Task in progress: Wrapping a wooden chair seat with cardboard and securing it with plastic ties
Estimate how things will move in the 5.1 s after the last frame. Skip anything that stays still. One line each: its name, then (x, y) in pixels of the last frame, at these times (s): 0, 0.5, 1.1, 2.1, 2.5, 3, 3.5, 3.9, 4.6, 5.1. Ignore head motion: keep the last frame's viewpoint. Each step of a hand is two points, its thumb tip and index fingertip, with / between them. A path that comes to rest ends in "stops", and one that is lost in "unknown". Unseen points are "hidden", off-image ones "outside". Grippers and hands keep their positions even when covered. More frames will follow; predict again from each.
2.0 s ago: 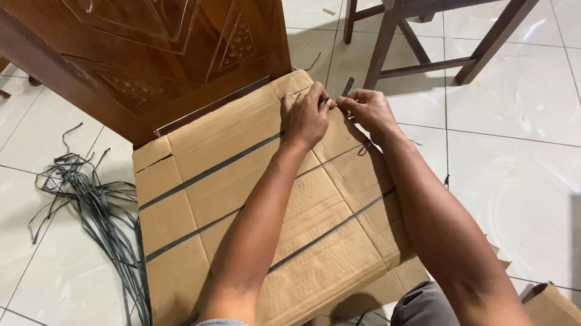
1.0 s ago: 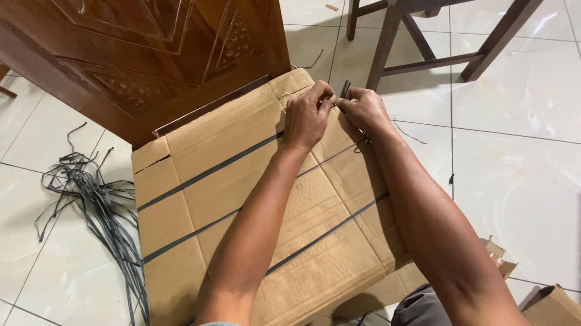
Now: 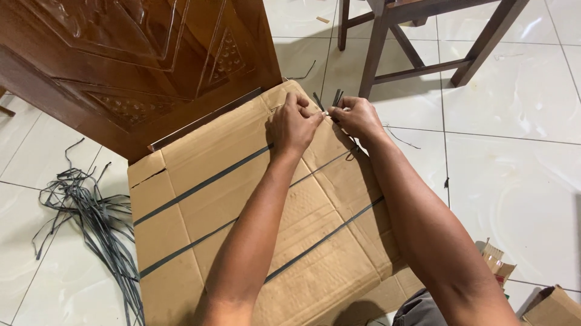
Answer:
left hand: (321, 117)/(307, 108) (325, 113)/(323, 111) (325, 112)/(322, 110) (320, 111)/(322, 111) (321, 111)/(323, 111) (324, 114)/(324, 112) (324, 112)/(324, 112) (321, 111)/(321, 113) (323, 111)/(321, 111) (323, 110)/(324, 109)
right hand: (331, 114)/(332, 117) (330, 113)/(332, 117) (334, 116)/(335, 115) (328, 108)/(335, 114) (327, 105)/(334, 113) (325, 102)/(333, 111) (326, 105)/(327, 106) (328, 107)/(333, 109) (330, 114)/(333, 109) (333, 117)/(332, 115)

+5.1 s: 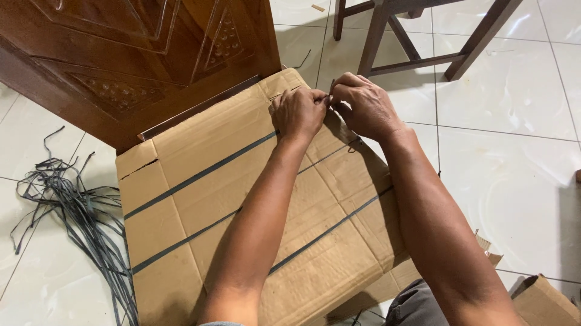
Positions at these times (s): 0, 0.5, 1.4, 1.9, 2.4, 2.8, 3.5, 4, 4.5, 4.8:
right hand: (337, 107)/(336, 106) (336, 106)/(335, 105) (335, 97)/(334, 91) (331, 100)/(333, 99) (333, 105)/(334, 103) (334, 103)/(335, 105) (331, 97)/(335, 108) (333, 99)/(337, 108) (339, 105)/(343, 112) (338, 103)/(343, 111)

